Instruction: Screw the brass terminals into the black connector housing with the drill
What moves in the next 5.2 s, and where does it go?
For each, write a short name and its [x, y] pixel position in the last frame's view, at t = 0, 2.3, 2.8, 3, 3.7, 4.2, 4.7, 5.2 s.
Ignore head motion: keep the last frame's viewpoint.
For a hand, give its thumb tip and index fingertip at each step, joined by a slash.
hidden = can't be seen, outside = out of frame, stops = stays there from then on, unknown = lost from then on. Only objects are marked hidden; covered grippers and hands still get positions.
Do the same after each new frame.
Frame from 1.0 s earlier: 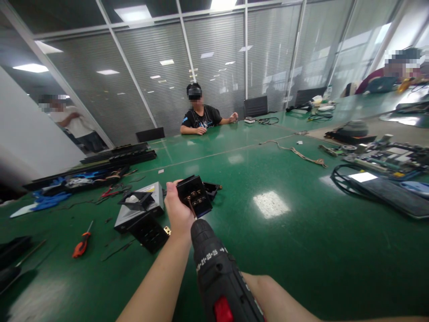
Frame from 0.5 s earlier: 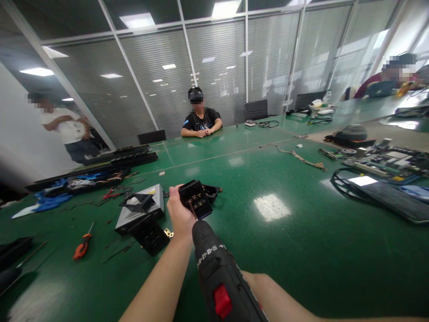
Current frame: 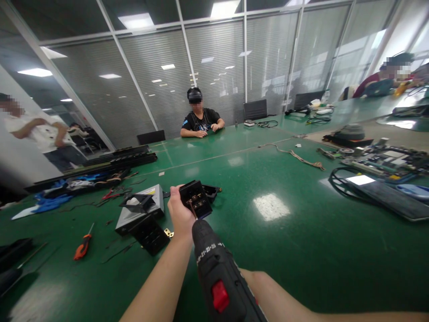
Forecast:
right hand: outside/[216, 314] [215, 307]/[219, 310] [215, 306]/[216, 301] outside/[217, 300] outside/[218, 312] outside/[215, 313] outside/[217, 311] outside/[220, 311]

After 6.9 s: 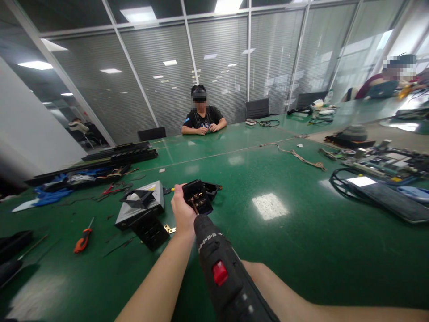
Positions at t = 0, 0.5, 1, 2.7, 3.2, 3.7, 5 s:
black cordless drill: [223, 270] [224, 273] [225, 273] [229, 271] [238, 264] [238, 259] [236, 255]
black connector housing with brass terminals: [197, 197] [197, 196] [198, 196] [200, 197] [209, 202] hidden [207, 200]
left hand: [175, 184]/[189, 187] [176, 185]/[190, 187] [175, 185]/[191, 186] [184, 181]/[194, 189] [196, 187]/[206, 188] unknown
right hand: outside/[211, 300] outside/[210, 300] outside/[214, 301] [217, 301]/[224, 299] outside/[230, 293] outside/[231, 294] [231, 321]/[237, 289]

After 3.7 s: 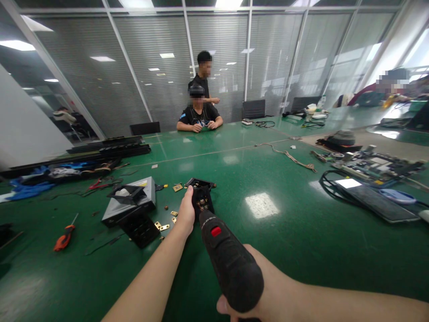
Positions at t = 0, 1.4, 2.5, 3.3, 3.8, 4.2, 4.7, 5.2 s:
black cordless drill: [229, 258] [227, 254] [228, 256] [227, 257] [221, 274] [218, 279] stops
right hand: outside/[221, 293] [220, 320]/[227, 288] outside/[231, 289] [218, 321]/[233, 290] outside/[217, 298] outside/[211, 307] outside/[211, 305] outside/[215, 303]

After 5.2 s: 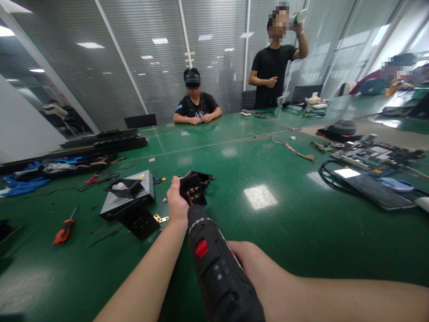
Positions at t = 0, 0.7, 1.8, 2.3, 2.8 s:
black cordless drill: [217, 267] [216, 262] [222, 255] [222, 249] [222, 249]
left hand: [174, 176]/[186, 179] [176, 176]/[186, 178] [180, 178]/[191, 181] [185, 179]/[194, 181] [184, 178]/[194, 180]
right hand: outside/[213, 291] outside/[207, 284] outside/[220, 281] [218, 306]/[220, 275] [216, 311]/[220, 276]

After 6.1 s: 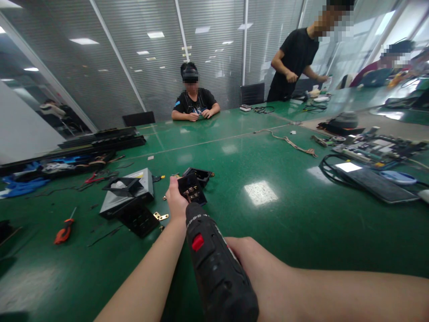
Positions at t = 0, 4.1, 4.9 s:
right hand: outside/[203, 286] outside/[217, 285] outside/[216, 283]

